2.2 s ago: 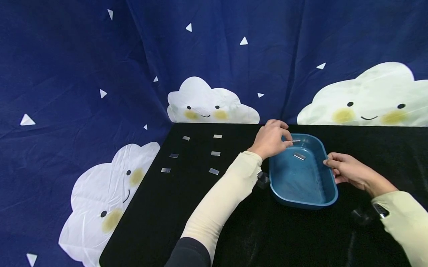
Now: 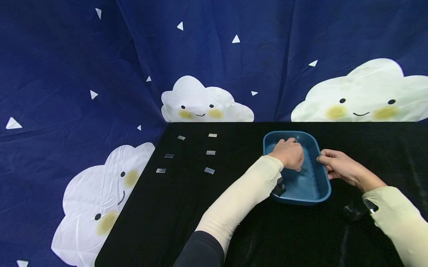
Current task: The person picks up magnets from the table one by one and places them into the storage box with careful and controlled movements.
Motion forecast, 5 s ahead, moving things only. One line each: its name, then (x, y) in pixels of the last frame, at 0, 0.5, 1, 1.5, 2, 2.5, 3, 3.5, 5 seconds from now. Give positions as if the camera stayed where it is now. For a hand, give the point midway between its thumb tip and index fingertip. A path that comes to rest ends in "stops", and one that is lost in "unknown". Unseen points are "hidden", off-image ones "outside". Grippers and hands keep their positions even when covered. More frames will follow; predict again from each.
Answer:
left hand: (301, 168) (300, 167) (302, 171) (303, 172) (306, 165) (300, 157) (283, 146) (268, 137) (257, 169)

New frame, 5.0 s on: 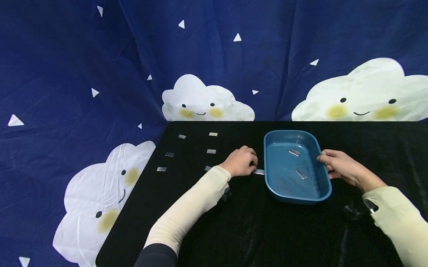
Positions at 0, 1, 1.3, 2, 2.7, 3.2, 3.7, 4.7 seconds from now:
small silver rectangular magnet: (259, 171) (260, 172) (259, 171) (259, 171) (252, 156) (254, 145) (266, 142) (288, 152)
left hand: (258, 167) (259, 170) (258, 170) (258, 172) (251, 158) (253, 148) (265, 144) (284, 150)

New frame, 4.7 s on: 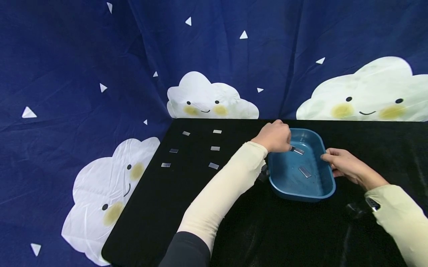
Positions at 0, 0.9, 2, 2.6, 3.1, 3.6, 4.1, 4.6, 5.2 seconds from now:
blue plastic storage box: (301, 165) (301, 164) (302, 165) (300, 162) (291, 159) (278, 158) (270, 162) stops
small silver rectangular magnet: (293, 148) hidden (268, 168) stops
left hand: (288, 148) (289, 152) (287, 149) (277, 138) (260, 128) (233, 129) (214, 132) (202, 136) (177, 140)
right hand: (321, 158) (320, 158) (319, 157) (317, 155) (310, 151) (297, 150) (290, 153) stops

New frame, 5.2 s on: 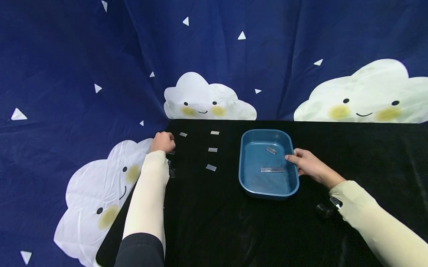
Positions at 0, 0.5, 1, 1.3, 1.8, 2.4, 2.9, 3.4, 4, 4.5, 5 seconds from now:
left hand: (174, 141) (173, 144) (194, 135) (204, 131) (212, 131) (215, 133) (214, 135) (214, 134) (215, 135) (213, 131) (211, 128)

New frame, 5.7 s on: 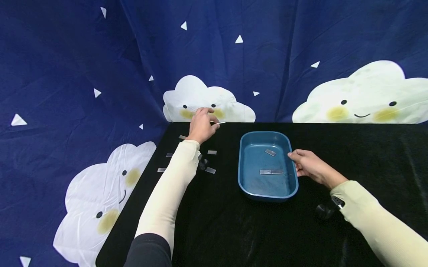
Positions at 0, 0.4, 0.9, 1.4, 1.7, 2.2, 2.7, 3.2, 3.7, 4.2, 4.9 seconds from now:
small pale metallic rectangular magnet: (221, 122) (236, 126) (253, 137) (256, 145) (257, 149) (256, 148) (257, 154) (258, 160) (259, 166) stops
left hand: (220, 125) (235, 127) (251, 137) (255, 146) (256, 147) (254, 148) (253, 149) (253, 150) (253, 148) (252, 147) (245, 142)

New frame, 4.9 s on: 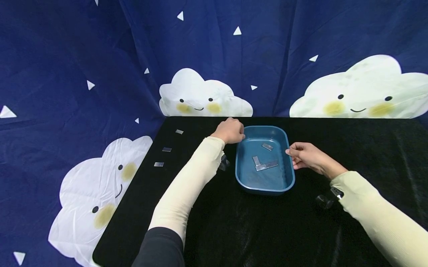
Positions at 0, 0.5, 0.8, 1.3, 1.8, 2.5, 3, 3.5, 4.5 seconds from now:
left hand: (243, 137) (234, 132) (223, 129) (185, 131) (174, 136) (182, 134) (184, 135) (177, 137) (180, 139)

